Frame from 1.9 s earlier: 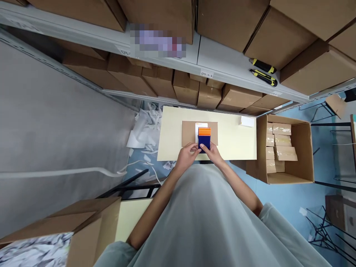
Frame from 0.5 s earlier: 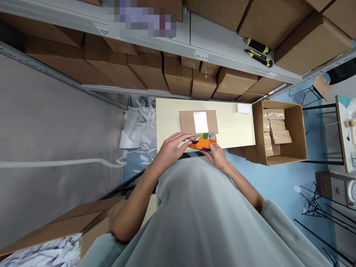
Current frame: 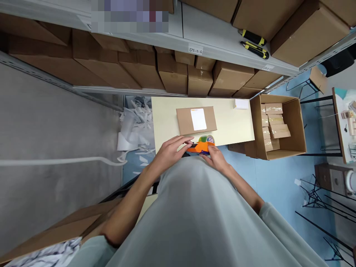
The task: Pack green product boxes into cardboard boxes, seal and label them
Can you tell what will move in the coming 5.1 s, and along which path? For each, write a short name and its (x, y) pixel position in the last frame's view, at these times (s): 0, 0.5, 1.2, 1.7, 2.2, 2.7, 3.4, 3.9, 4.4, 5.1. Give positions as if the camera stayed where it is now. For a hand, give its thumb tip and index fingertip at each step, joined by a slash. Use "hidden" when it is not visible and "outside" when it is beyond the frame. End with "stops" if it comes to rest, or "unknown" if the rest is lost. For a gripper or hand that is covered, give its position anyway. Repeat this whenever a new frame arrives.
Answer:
orange and blue tape dispenser: (202, 146) (217, 141) (224, 144) (234, 138) (226, 129) (224, 127) (223, 129) (218, 136) (221, 138) (235, 130)
small cardboard box with white label: (196, 120) (196, 120) (196, 120) (196, 120) (196, 120) (196, 120) (197, 117) (209, 111) (211, 111) (216, 119)
left hand: (191, 144)/(195, 139) (211, 140)/(212, 132) (216, 141)/(215, 135) (207, 137)/(202, 133) (200, 136)/(199, 136) (198, 133)/(196, 133) (202, 122)/(201, 127) (211, 114)/(201, 104) (223, 114)/(221, 115) (226, 131)/(226, 131)
right hand: (200, 155)/(202, 152) (215, 151)/(216, 148) (226, 150)/(228, 148) (236, 145)/(236, 142) (228, 135)/(229, 131) (225, 131)/(227, 128) (225, 134)/(226, 130) (219, 141)/(219, 137) (225, 143)/(221, 140) (237, 134)/(237, 132)

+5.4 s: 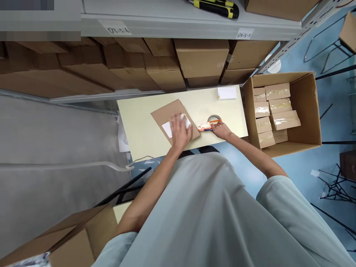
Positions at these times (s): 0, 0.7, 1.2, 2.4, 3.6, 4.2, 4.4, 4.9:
orange and blue tape dispenser: (210, 125) (190, 140) (211, 141) (207, 127) (222, 118) (199, 125) (197, 135) (210, 138)
small cardboard box with white label: (175, 124) (165, 126) (167, 126) (169, 132) (174, 129) (170, 132) stops
left hand: (191, 125)/(187, 115) (189, 119)/(187, 112) (191, 120)/(188, 113) (186, 117)/(178, 107) (198, 139)/(201, 136) (183, 109)/(178, 106) (190, 122)/(191, 118) (190, 122)/(193, 119)
right hand: (214, 128)/(212, 124) (195, 142)/(191, 140) (212, 148)/(210, 143) (208, 135)/(211, 131) (224, 124)/(225, 121) (205, 130)/(203, 127) (202, 139)/(198, 135) (214, 143)/(213, 139)

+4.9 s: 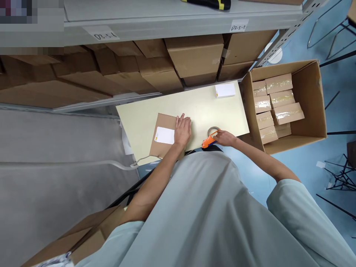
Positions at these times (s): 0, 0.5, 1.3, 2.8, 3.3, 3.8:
orange and blue tape dispenser: (211, 138) (220, 126) (207, 126) outside outside outside
small cardboard box with white label: (170, 136) (169, 138) (170, 138) (162, 143) (171, 138) (172, 137)
left hand: (189, 124)/(192, 121) (192, 124)/(193, 120) (196, 125)/(193, 121) (158, 109)/(150, 93) (172, 141)/(161, 134) (171, 137)/(158, 131)
right hand: (215, 142)/(214, 138) (223, 132)/(224, 126) (202, 132)/(207, 129) (147, 15)/outside (195, 144)/(194, 143) (180, 155)/(180, 155)

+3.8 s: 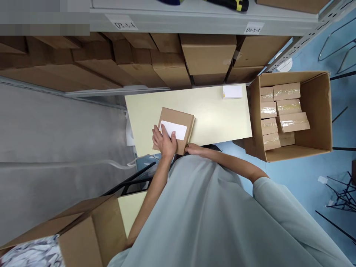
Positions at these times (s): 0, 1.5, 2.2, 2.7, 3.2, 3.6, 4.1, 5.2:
small cardboard box with white label: (174, 131) (195, 126) (194, 124) (193, 123) (193, 122) (179, 111) (185, 124) (248, 134)
left hand: (174, 131)/(161, 124) (176, 126)/(175, 121) (201, 135)/(196, 121) (186, 130)/(177, 116) (176, 125)/(173, 121) (158, 116)/(156, 113) (161, 129)/(167, 131) (235, 137)/(232, 129)
right hand: (180, 150)/(180, 151) (213, 122)/(213, 116) (196, 133)/(192, 122) (206, 125)/(206, 112) (213, 123)/(210, 120) (203, 118)/(202, 112) (199, 136)/(203, 130) (266, 144)/(268, 139)

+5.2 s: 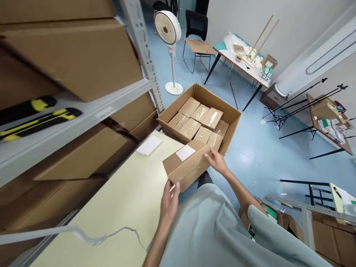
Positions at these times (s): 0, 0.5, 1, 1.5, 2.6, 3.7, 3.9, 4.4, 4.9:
small cardboard box with white label: (187, 164) (227, 124) (227, 123) (225, 120) hidden hidden hidden hidden hidden
left hand: (177, 182)/(174, 175) (225, 130)/(222, 131) (224, 128)/(223, 129) (210, 131)/(209, 133) outside outside outside outside (330, 254)/(326, 249)
right hand: (205, 155)/(205, 149) (236, 115)/(236, 114) (231, 115)/(230, 113) (225, 117)/(224, 116) outside outside outside outside outside

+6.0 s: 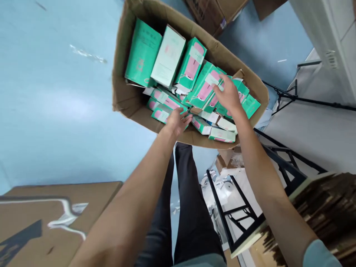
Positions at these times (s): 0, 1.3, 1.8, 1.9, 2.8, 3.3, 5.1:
green and pink product box: (205, 86) (186, 155) outside outside outside outside outside
left hand: (182, 108)/(182, 109) (162, 159)/(169, 155) unknown
right hand: (208, 81)/(212, 73) (206, 189)/(213, 184) unknown

